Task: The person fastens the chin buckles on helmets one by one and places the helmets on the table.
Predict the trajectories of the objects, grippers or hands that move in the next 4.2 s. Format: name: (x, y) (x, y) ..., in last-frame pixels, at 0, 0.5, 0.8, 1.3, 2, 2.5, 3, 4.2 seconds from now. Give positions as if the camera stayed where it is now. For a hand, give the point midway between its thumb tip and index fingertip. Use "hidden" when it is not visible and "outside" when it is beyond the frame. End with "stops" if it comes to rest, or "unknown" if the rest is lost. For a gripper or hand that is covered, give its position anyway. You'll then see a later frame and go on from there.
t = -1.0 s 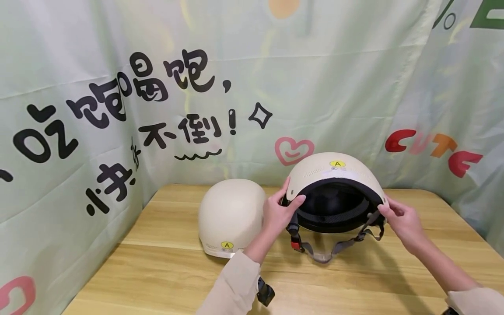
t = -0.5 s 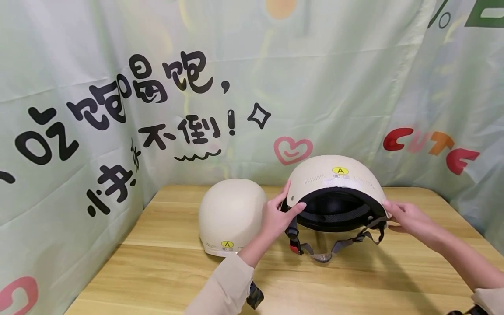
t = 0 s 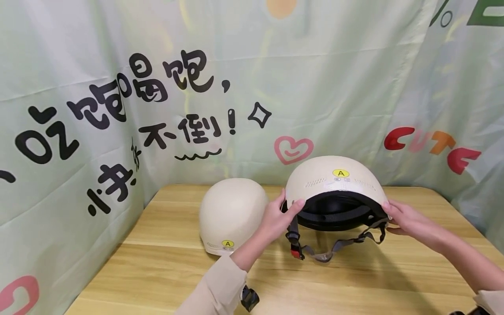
cream helmet with yellow sticker: (336, 193) (335, 193) (334, 194) (334, 200) (332, 215) (331, 223) (331, 229) (330, 232)
left hand: (298, 192) (298, 197) (297, 198) (299, 205) (298, 225) (297, 232) (298, 236) (297, 240)
right hand: (385, 203) (381, 205) (383, 204) (377, 213) (374, 234) (373, 242) (371, 249) (366, 251)

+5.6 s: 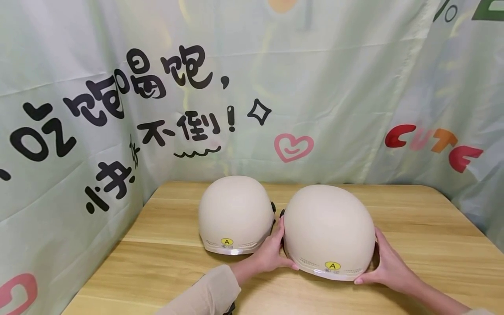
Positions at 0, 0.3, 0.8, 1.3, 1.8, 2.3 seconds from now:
cream helmet with yellow sticker: (328, 232) (328, 230) (328, 227) (330, 224) (333, 223) (334, 220)
right hand: (365, 251) (363, 248) (367, 242) (369, 237) (371, 234) (373, 231)

